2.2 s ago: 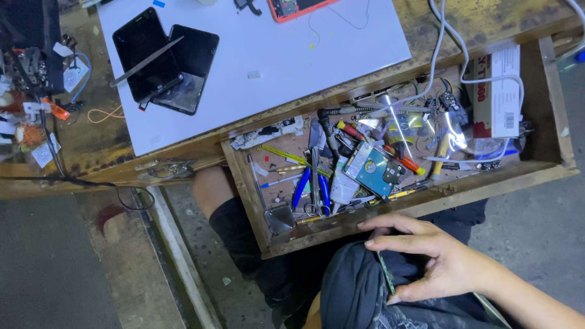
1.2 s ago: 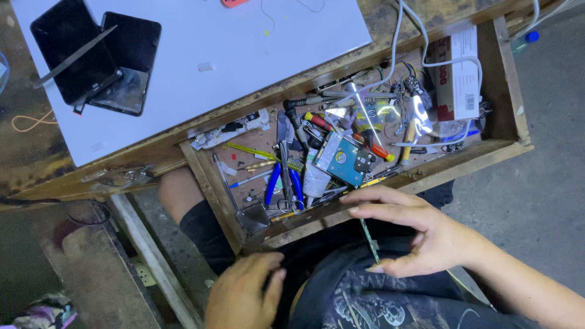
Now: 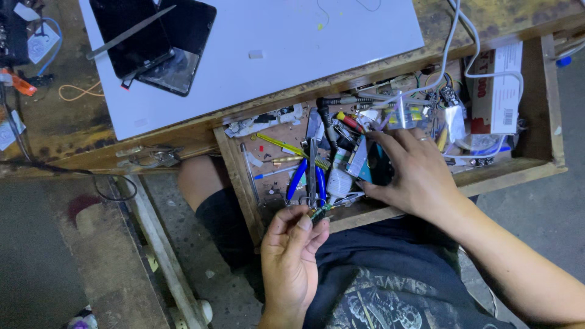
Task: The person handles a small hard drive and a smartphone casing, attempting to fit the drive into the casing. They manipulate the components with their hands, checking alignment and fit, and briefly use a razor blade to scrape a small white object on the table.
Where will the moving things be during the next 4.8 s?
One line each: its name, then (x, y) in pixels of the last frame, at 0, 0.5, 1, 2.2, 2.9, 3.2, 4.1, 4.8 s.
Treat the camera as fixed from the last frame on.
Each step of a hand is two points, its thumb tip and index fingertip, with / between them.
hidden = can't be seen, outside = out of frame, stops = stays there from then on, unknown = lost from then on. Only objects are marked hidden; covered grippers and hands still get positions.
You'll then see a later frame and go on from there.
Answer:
small teal and silver hard drive: (369, 161) (380, 187) (501, 158) (411, 203) (389, 220) (391, 220) (384, 227) (382, 228)
narrow green circuit board: (319, 214) (308, 213) (307, 210) (330, 229) (330, 232) (330, 231) (352, 222) (351, 225)
clear plastic sheet: (407, 117) (345, 184) (378, 219) (436, 144) (436, 144) (436, 144) (436, 144) hidden
left hand: (303, 222)/(303, 214) (296, 224)/(297, 215) (292, 219)/(298, 211) (332, 241)/(324, 222) (323, 232)/(330, 218) (339, 241)/(334, 221) (355, 239)/(344, 225) (347, 236)/(344, 222)
right hand: (365, 186)/(375, 132) (374, 216)/(391, 152) (505, 186)/(474, 124) (405, 232)/(404, 165) (384, 248)/(376, 188) (387, 249)/(378, 188) (389, 256)/(372, 197) (387, 256)/(369, 197)

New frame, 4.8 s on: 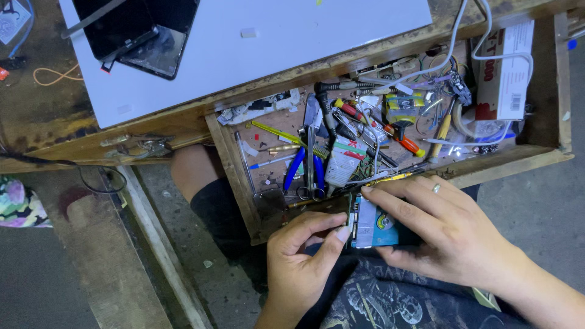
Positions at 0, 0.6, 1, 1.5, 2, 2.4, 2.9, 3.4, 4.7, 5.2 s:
small teal and silver hard drive: (382, 223) (378, 222) (376, 221) (375, 224) (372, 221) (437, 197) (403, 234) (393, 236) (394, 229) (395, 227)
narrow green circuit board: (349, 219) (345, 218) (345, 217) (345, 220) (341, 216) (307, 218) (342, 225) (361, 234) (361, 224) (362, 221)
left hand: (344, 231)/(342, 216) (340, 229)/(338, 215) (340, 229)/(337, 218) (340, 230)/(337, 220) (340, 231)/(331, 220) (298, 224)/(295, 210) (334, 239)/(333, 225) (352, 248)/(350, 232) (359, 241)/(351, 230) (358, 235)/(352, 224)
right hand: (386, 252)/(370, 190) (380, 248)/(366, 187) (376, 249)/(364, 189) (377, 251)/(363, 191) (375, 254)/(362, 188) (427, 227)/(434, 156) (393, 248)/(425, 201) (385, 253)/(413, 203) (387, 250)/(389, 194) (389, 253)/(381, 192)

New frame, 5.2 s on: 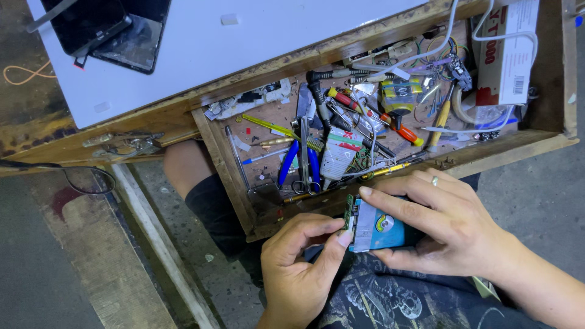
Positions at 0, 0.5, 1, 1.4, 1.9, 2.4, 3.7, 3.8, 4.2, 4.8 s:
small teal and silver hard drive: (383, 226) (379, 226) (374, 224) (374, 221) (375, 228) (373, 216) (349, 236) (350, 237) (353, 241) (358, 232)
narrow green circuit board: (349, 220) (346, 221) (341, 219) (341, 215) (344, 225) (344, 216) (340, 202) (341, 205) (348, 216) (358, 219)
left hand: (346, 235)/(339, 224) (341, 235)/(338, 222) (336, 231)/(333, 219) (338, 228)/(335, 218) (339, 237)/(337, 227) (308, 223)/(313, 207) (318, 234)/(310, 206) (319, 236)/(311, 209) (323, 244)/(316, 222) (328, 242)/(324, 226)
right hand: (378, 253)/(366, 191) (375, 253)/(362, 193) (372, 251)/(357, 190) (372, 251)/(358, 188) (374, 257)/(356, 196) (369, 253)/(357, 176) (367, 227)/(356, 185) (367, 230)/(360, 186) (377, 235)/(371, 200) (378, 235)/(373, 195)

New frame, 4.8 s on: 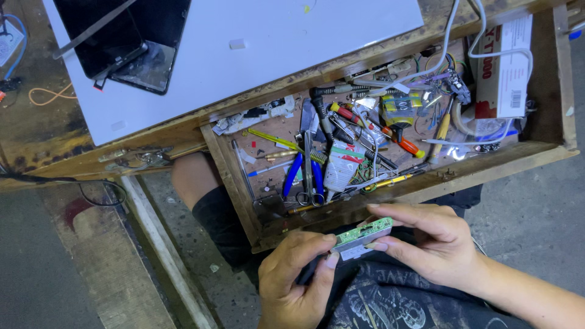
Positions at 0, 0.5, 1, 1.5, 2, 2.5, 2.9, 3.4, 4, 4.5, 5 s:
small teal and silver hard drive: (362, 243) (363, 243) (367, 233) (365, 233) (369, 248) (358, 245) (356, 245) (350, 236) stops
narrow green circuit board: (362, 230) (358, 219) (361, 206) (360, 209) (362, 246) (379, 283) (375, 272) (366, 261) (362, 260) (356, 267) (359, 259)
small white piece: (238, 44) (238, 44) (238, 44) (344, 189) (338, 234) (371, 283) (365, 271) (355, 262) (358, 259) (357, 266) (353, 262)
left hand: (333, 254)/(328, 239) (330, 244)/(320, 217) (235, 74)/(223, 52) (330, 188)/(328, 178) (327, 242)/(325, 229) (364, 290)/(357, 283) (352, 280)/(350, 270) (348, 270)/(349, 255) (358, 278)/(353, 254) (364, 278)/(354, 259) (350, 267)/(343, 256)
right hand: (382, 246)/(376, 206) (385, 237)/(373, 204) (387, 223)/(374, 194) (386, 227)/(372, 197) (385, 256)/(371, 234) (382, 275)/(382, 265) (385, 264)/(377, 256) (382, 255)/(369, 247) (381, 255)/(371, 245) (382, 260)/(370, 251) (379, 257)/(368, 244)

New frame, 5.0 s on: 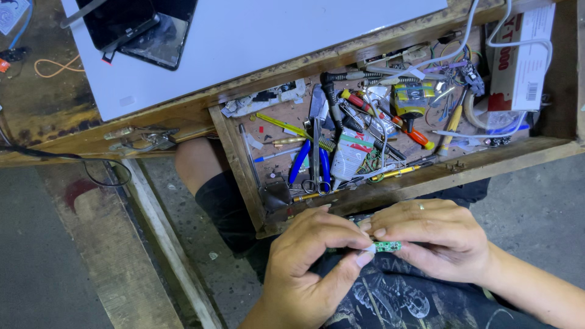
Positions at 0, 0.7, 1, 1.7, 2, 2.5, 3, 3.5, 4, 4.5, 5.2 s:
small teal and silver hard drive: (363, 227) (368, 163) (365, 168) (368, 177) (375, 185) stops
narrow green circuit board: (373, 247) (357, 179) (342, 191) (348, 207) (353, 207) (353, 207) (353, 207) (353, 207) (353, 207) hidden hidden
small white piece: (369, 249) (327, 214) (327, 211) (329, 206) (375, 225) (375, 117) (328, 15) (345, 14) (341, 19) (341, 17) (333, 30)
razor blade: hidden hidden hidden hidden hidden hidden hidden hidden (280, 48) (330, 11) (320, 20)
left hand: (365, 254)/(359, 242) (327, 223)/(323, 210) (327, 221)/(320, 210) (328, 215)/(321, 207) (368, 233)/(363, 223) (145, 127)/(128, 109) (26, 48)/outside (23, 71)/(9, 62) (261, 59)/(256, 32) (320, 27)/(317, 1) (315, 34)/(314, 20)
right hand: (392, 246)/(382, 232) (385, 186)/(375, 176) (368, 204)/(355, 188) (378, 227)/(360, 204) (396, 233)/(386, 205) (388, 131)/(388, 117) (336, 24)/(349, 12) (368, 36)/outside (358, 51)/(357, 10) (361, 41)/(354, 13) (352, 51)/(341, 27)

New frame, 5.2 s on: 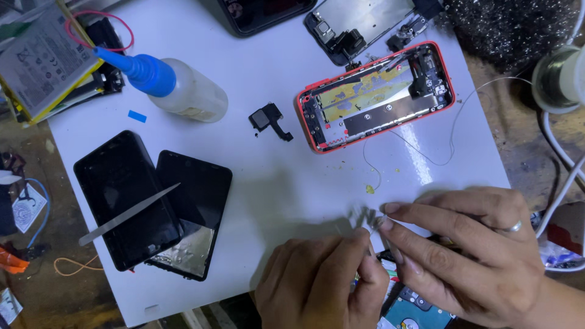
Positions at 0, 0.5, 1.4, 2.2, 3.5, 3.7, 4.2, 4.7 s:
razor blade: (364, 224) (355, 220) (372, 230) (375, 229) (371, 228) (376, 230) (379, 229) (384, 223)
left hand: (357, 240)/(357, 231) (357, 240)/(358, 224) (356, 248)/(360, 240) (363, 249)/(368, 237) (356, 251)/(362, 240) (359, 247)/(364, 237) (368, 249)/(369, 238) (371, 245)/(375, 232)
right hand: (403, 246)/(390, 222) (400, 244)/(393, 225) (406, 263)/(397, 232) (408, 260)/(398, 232) (413, 250)/(396, 229) (411, 251)/(395, 231) (413, 252)/(399, 230) (414, 247)/(400, 232)

